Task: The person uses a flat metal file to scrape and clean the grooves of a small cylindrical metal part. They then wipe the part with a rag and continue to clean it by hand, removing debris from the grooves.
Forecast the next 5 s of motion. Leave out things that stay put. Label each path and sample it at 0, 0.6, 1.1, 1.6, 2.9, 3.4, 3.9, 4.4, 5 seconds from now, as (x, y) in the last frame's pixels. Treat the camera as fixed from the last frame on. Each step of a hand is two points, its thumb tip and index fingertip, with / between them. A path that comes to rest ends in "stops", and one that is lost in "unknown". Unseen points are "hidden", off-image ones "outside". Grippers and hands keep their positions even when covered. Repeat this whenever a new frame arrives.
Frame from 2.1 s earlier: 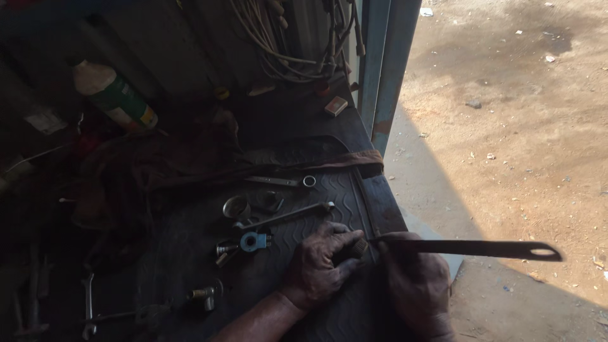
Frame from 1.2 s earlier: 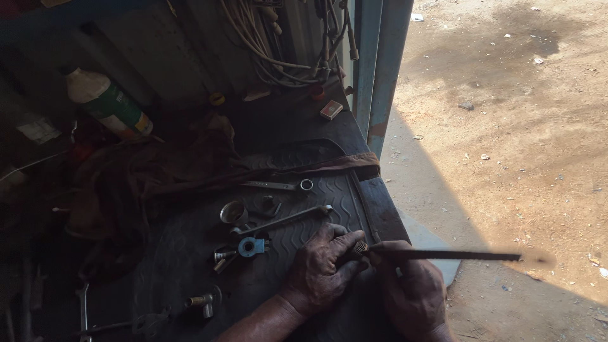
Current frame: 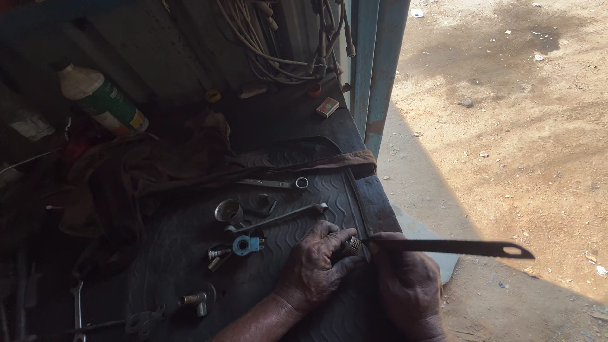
flat metal file blade with red marking: (447, 246) (458, 226) (480, 221) (468, 260) (423, 284) (425, 293) (487, 268) (479, 286) (401, 299)
small grooved cylindrical metal part: (350, 246) (354, 242) (353, 243) (352, 246) (362, 249) (358, 252) (367, 252) (367, 246) (353, 249)
left hand: (364, 262)/(353, 231) (367, 259)/(360, 226) (363, 258)/(355, 225) (368, 264)/(353, 236) (373, 264)/(363, 233) (366, 264)/(362, 234) (374, 266)/(368, 233) (381, 267)/(364, 233) (371, 255)/(360, 228)
right hand: (375, 249)/(374, 240) (376, 241)/(378, 232) (387, 233)/(390, 222) (371, 250)/(371, 241) (378, 258)/(380, 250) (377, 262)/(375, 248) (385, 248)/(384, 232) (385, 246)/(383, 229) (369, 261)/(365, 238)

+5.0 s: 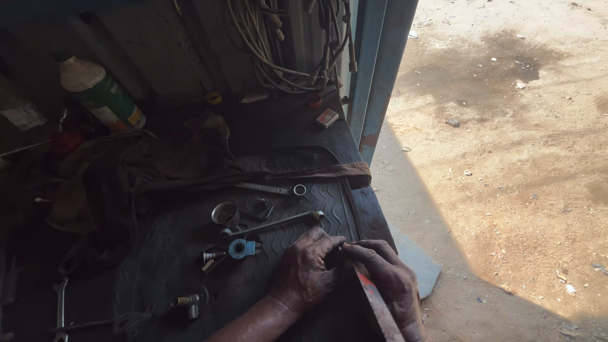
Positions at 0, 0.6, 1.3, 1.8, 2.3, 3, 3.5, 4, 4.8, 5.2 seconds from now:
flat metal file blade with red marking: (378, 306) (419, 309) (412, 283) (419, 325) (380, 328) (394, 338) (412, 328) (442, 308) (461, 302) (413, 309)
small grooved cylindrical metal part: (335, 256) (333, 265) (341, 261) (337, 261) (327, 261) (333, 260) (339, 259) (340, 257) (345, 246) (345, 249)
left hand: (352, 262)/(343, 237) (346, 278)/(349, 249) (350, 274)/(338, 258) (347, 273)/(337, 255) (338, 276)/(332, 254) (341, 278)/(324, 256) (339, 277)/(328, 254) (349, 275)/(331, 243) (354, 262)/(344, 239) (357, 264)/(347, 240)
right hand: (350, 268)/(347, 246) (350, 266)/(348, 251) (371, 268)/(367, 251) (364, 278)/(359, 255) (351, 286)/(345, 263) (358, 292)/(352, 275) (359, 284)/(356, 264) (366, 270)/(364, 254) (376, 252)/(374, 240) (365, 270)/(363, 253)

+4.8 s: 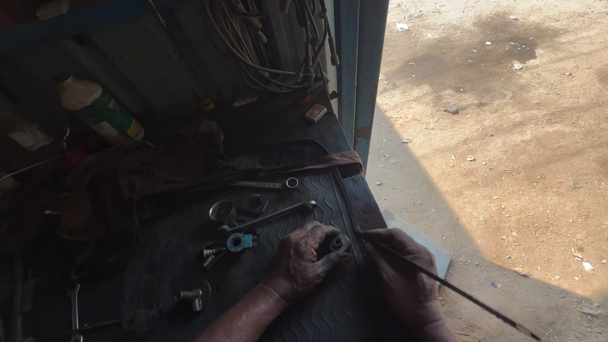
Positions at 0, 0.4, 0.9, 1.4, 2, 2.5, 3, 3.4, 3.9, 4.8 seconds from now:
flat metal file blade with red marking: (447, 284) (403, 294) (397, 298) (393, 302) (377, 304) (433, 286) (431, 290) (425, 306) (406, 303) (412, 270)
small grooved cylindrical metal part: (338, 242) (339, 244) (337, 241) (337, 242) (335, 240) (342, 243) (331, 252) (330, 253) (342, 251) (360, 225)
left hand: (347, 256)/(338, 236) (350, 257)/(340, 236) (348, 253)/(342, 231) (351, 256)/(340, 236) (350, 252)/(338, 236) (354, 260)/(347, 224) (341, 266)/(325, 252) (338, 268)/(328, 251) (346, 264)/(343, 246) (364, 236)/(362, 221)
right hand: (367, 245)/(365, 235) (358, 262)/(356, 247) (358, 259)/(352, 239) (358, 260)/(350, 240) (352, 263)/(350, 243) (372, 249)/(372, 236) (369, 251)/(367, 240) (363, 260)/(365, 248) (359, 263)/(359, 249) (381, 231)/(383, 216)

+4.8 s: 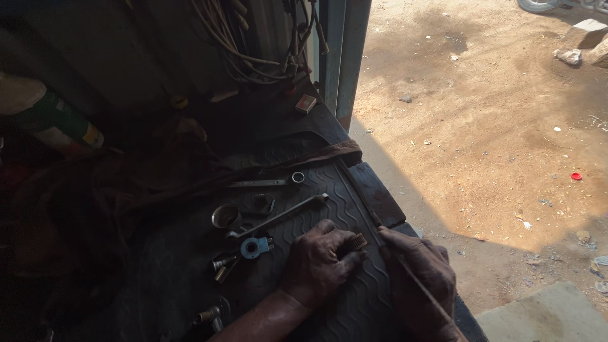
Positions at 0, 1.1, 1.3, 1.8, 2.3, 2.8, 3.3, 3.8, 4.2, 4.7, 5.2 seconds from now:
flat metal file blade with red marking: (426, 293) (476, 264) (461, 281) (428, 271) (483, 238) (470, 263) (484, 238) (469, 259) (469, 259) (463, 232) (478, 249)
small grooved cylindrical metal part: (355, 243) (363, 239) (363, 241) (367, 236) (369, 234) (368, 232) (370, 230) stops
left hand: (363, 256)/(357, 237) (368, 251)/(363, 237) (369, 251)/(361, 240) (368, 242)/(365, 234) (373, 245)/(363, 235) (374, 242)/(364, 232) (375, 243)/(365, 230) (373, 240)/(363, 229) (375, 239)/(364, 227) (377, 239)/(365, 228) (380, 237)/(366, 226)
right hand: (382, 249)/(383, 232) (392, 245)/(392, 235) (387, 250)/(386, 242) (380, 253)/(381, 244) (401, 237)/(398, 228) (385, 243)/(387, 235) (402, 232)/(400, 223) (386, 242)/(386, 233) (387, 242)/(387, 232) (393, 234)/(393, 225) (392, 234)/(392, 224)

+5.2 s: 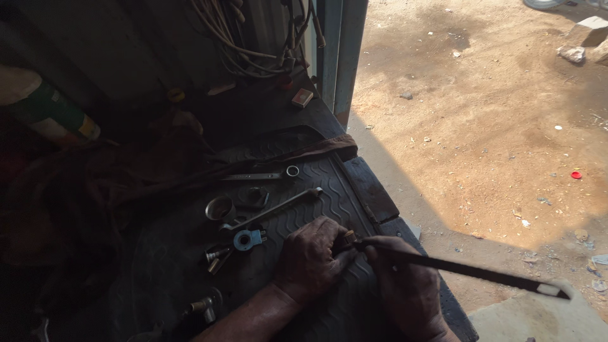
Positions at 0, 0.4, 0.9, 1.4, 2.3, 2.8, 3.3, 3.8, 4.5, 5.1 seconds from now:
flat metal file blade with red marking: (458, 269) (455, 246) (449, 262) (456, 257) (455, 275) (451, 251) (458, 262) (444, 249) (445, 248) (400, 248)
left hand: (357, 252)/(343, 240) (355, 252)/(343, 239) (355, 250)/(340, 239) (356, 248)/(342, 239) (358, 252)/(345, 238) (357, 246)/(345, 236) (359, 249)/(346, 235) (357, 248)/(347, 233) (352, 249)/(342, 236) (362, 241)/(356, 227)
right hand: (370, 249)/(370, 238) (378, 241)/(376, 233) (368, 244)/(367, 233) (371, 240)/(370, 227) (366, 244)/(364, 230) (375, 237)/(373, 223) (370, 244)/(368, 232) (371, 239)/(370, 228) (370, 240)/(371, 229) (368, 240)/(364, 227)

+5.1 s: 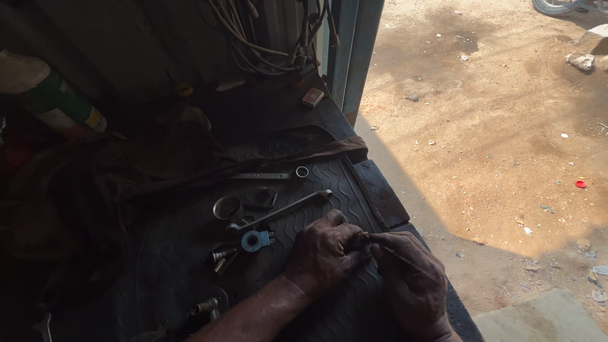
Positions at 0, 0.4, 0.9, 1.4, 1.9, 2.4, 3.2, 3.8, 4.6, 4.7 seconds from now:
flat metal file blade with red marking: (418, 270) (462, 284) (455, 272) (479, 249) (367, 224) (318, 260) (318, 260) (318, 260) hidden hidden
small grooved cylindrical metal part: (360, 241) (362, 241) (367, 238) (369, 240) (325, 224) (345, 261) (378, 254) (404, 255) (357, 317) (385, 312)
brown rag with long strap: (143, 174) (143, 174) (143, 174) (143, 174) (143, 174) (143, 174) (129, 171) (184, 208) (256, 244) (291, 246)
left hand: (369, 251)/(364, 236) (372, 252)/(367, 233) (380, 255)/(369, 239) (378, 255)/(370, 226) (339, 234)/(326, 214) (361, 277)/(349, 241) (32, 171)/(38, 170) (77, 195)/(114, 176) (268, 337)/(266, 299) (354, 319)/(345, 295)
right hand: (376, 252)/(373, 238) (378, 248)/(373, 231) (384, 242)/(381, 229) (392, 241)/(392, 232) (352, 263)/(363, 263) (356, 252)/(343, 239) (370, 265)/(380, 238) (411, 265)/(406, 243) (340, 328)/(341, 278) (365, 323)/(372, 280)

